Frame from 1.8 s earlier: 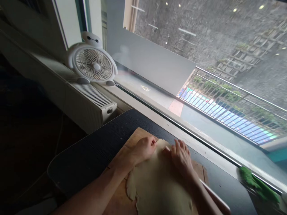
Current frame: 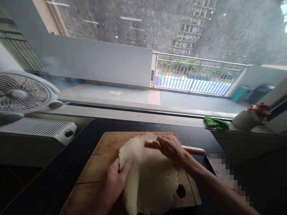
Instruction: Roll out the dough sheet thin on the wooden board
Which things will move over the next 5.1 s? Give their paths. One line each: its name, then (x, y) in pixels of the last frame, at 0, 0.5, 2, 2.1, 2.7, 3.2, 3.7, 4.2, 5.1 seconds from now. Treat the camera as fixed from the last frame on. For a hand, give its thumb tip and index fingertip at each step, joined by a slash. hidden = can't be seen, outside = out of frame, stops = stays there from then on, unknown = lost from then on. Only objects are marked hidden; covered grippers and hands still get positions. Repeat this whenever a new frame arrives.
pale dough sheet: (149, 176) (143, 175) (143, 173) (142, 175) (142, 173) (142, 175) (141, 175) (141, 174) (144, 170)
wooden rolling pin with red label: (175, 148) (172, 150) (169, 150) (169, 151) (161, 164) (159, 159) (160, 173) (169, 171) (176, 158)
left hand: (130, 157)/(131, 154) (130, 140)/(129, 139) (128, 139)/(129, 140) stops
right hand: (155, 141)/(160, 145) (145, 135)/(147, 133) (140, 136)/(145, 131) (141, 135)/(145, 131) (127, 178)/(130, 156) (143, 137)/(142, 132) (138, 155)/(140, 161) (147, 153)/(147, 154) (146, 136)/(150, 130)

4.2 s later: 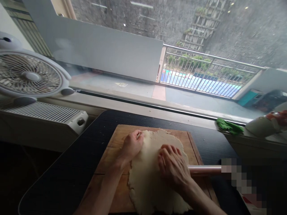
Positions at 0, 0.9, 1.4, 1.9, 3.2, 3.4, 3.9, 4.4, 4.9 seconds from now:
pale dough sheet: (158, 170) (160, 166) (160, 168) (163, 167) (154, 168) stops
wooden rolling pin with red label: (191, 170) (194, 158) (197, 166) (201, 167) (181, 152) (181, 155) (180, 148) (179, 154) (178, 149)
left hand: (143, 133)/(144, 135) (144, 132)/(144, 134) (145, 132)/(144, 133) (154, 133)/(149, 135) (140, 133)/(140, 135) (138, 133)/(140, 133) (137, 133)/(140, 132) stops
right hand: (165, 149)/(164, 150) (162, 132)/(165, 125) (163, 129)/(166, 125) (174, 134)/(175, 138) (156, 133)/(156, 132) (155, 135)/(155, 126) (156, 128)/(157, 122) (153, 128)/(153, 125) (152, 128)/(153, 125)

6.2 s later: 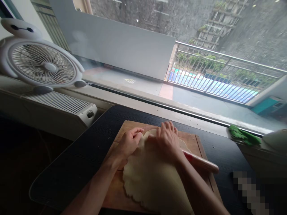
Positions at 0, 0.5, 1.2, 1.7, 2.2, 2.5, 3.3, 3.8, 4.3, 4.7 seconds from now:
pale dough sheet: (158, 171) (161, 172) (151, 166) (168, 174) (169, 173) (168, 174) (170, 171) stops
wooden rolling pin with red label: (183, 154) (185, 155) (204, 164) (197, 168) (198, 165) (190, 171) (186, 158) (185, 162) (185, 163) (189, 162)
left hand: (142, 133)/(145, 131) (149, 134)/(141, 141) (145, 149)/(143, 148) (150, 142)/(145, 149) (150, 140)/(149, 142) (150, 140)/(149, 142) (182, 144)/(178, 134) (176, 149)/(174, 136) (176, 150)/(177, 138) (179, 140)/(176, 132)
right hand: (160, 129)/(161, 125) (169, 135)/(171, 140) (192, 147)/(188, 148) (172, 138)/(171, 140) (165, 133)/(167, 128) (161, 133)/(163, 128) (198, 160)/(193, 157) (205, 176)/(203, 161) (206, 182)/(206, 166) (209, 184)/(209, 168)

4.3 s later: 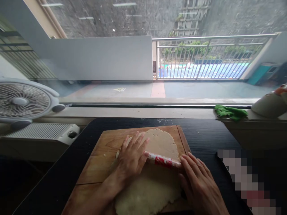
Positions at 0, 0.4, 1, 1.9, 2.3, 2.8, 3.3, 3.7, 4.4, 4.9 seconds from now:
wooden rolling pin with red label: (159, 160) (165, 157) (164, 159) (168, 147) (164, 156) (163, 166) (169, 158) (173, 144) (175, 148) (171, 153)
left hand: (148, 149)/(151, 137) (153, 137)/(152, 130) (152, 141)/(151, 131) (160, 125)/(156, 120) (151, 144)/(148, 134) (149, 146)/(147, 133) (160, 135)/(157, 128) (167, 120)/(161, 118) (173, 118)/(168, 120) (165, 126)/(161, 123)
right hand: (181, 174)/(180, 157) (184, 175)/(184, 158) (186, 174)/(187, 156) (187, 155)/(186, 146) (185, 171)/(187, 153) (189, 181)/(187, 165) (187, 177)/(188, 160) (197, 168)/(196, 152) (197, 175)/(195, 159) (192, 176)/(189, 160)

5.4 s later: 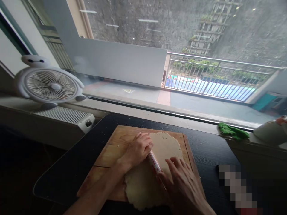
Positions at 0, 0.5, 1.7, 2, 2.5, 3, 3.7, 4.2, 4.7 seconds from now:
pale dough sheet: (154, 170) (157, 170) (153, 167) (156, 169) (159, 168) (149, 167) stops
wooden rolling pin with red label: (157, 167) (168, 159) (170, 141) (171, 147) (193, 157) (172, 151) (171, 139) (171, 144) (170, 151)
left hand: (153, 143)/(155, 145) (135, 131)/(133, 138) (134, 133)/(136, 137) (134, 131)/(137, 137) (149, 138)/(148, 139) (138, 135)/(133, 140) (138, 132)/(135, 138) (138, 129)/(137, 136) (136, 126)/(139, 134)
right hand: (166, 171)/(166, 164) (164, 161)/(156, 153) (147, 128)/(151, 123) (146, 132)/(149, 127) (180, 142)/(180, 148) (159, 141)/(161, 148) (150, 123)/(153, 120) (148, 127)/(151, 123) (146, 129)/(148, 125)

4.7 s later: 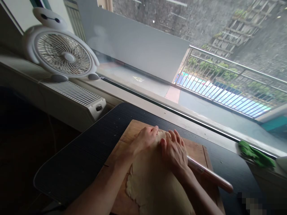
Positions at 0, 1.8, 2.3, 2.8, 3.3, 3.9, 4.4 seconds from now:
pale dough sheet: (161, 174) (170, 187) (170, 187) (169, 185) (167, 184) (169, 184) (174, 189)
wooden rolling pin with red label: (195, 165) (199, 151) (201, 162) (205, 176) (198, 184) (195, 165) (198, 167)
left hand: (157, 126)/(157, 135) (165, 139)/(161, 140) (168, 140)/(165, 141) (162, 135)/(159, 139) (161, 135)/(159, 139) (160, 134)/(157, 140) (166, 131)/(165, 132)
right hand: (167, 132)/(168, 126) (192, 148)/(192, 144) unknown

